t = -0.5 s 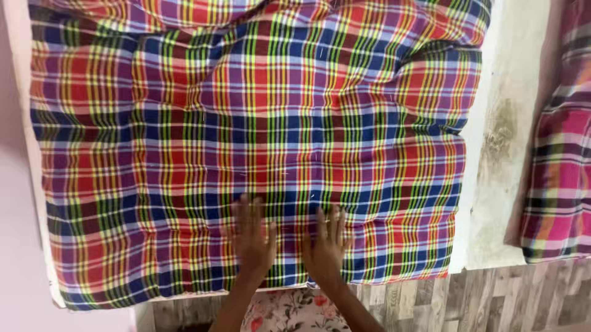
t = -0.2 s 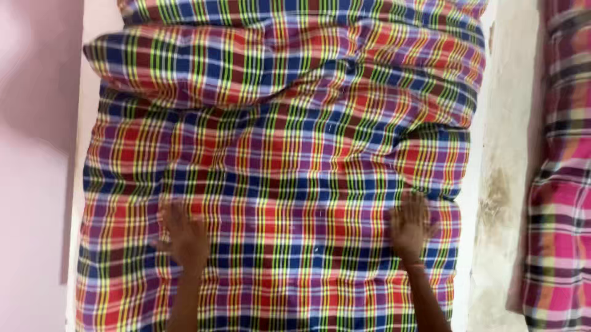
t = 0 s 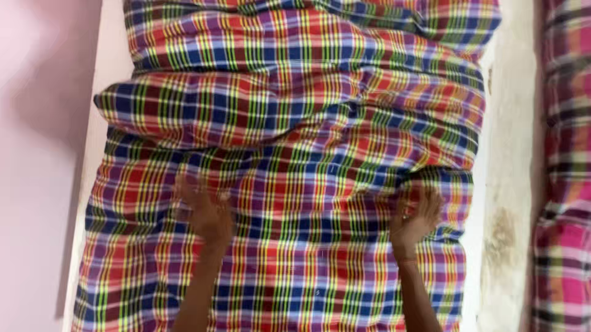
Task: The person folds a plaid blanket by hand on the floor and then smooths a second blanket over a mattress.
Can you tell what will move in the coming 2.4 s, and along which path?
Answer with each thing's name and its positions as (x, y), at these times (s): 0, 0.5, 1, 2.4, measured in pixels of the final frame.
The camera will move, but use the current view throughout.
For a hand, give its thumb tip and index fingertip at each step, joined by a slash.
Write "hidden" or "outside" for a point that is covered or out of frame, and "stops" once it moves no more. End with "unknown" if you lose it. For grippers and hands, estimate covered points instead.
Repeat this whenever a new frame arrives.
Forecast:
multicolored plaid padded blanket: (288, 177) (284, 145) (279, 166) (294, 165)
left hand: (226, 195)/(198, 176) (260, 104)/(237, 83) (219, 143)/(197, 116) (192, 324)/(173, 303)
right hand: (400, 197)/(416, 188) (322, 143)/(331, 120) (354, 155)/(371, 130) (403, 321)/(428, 305)

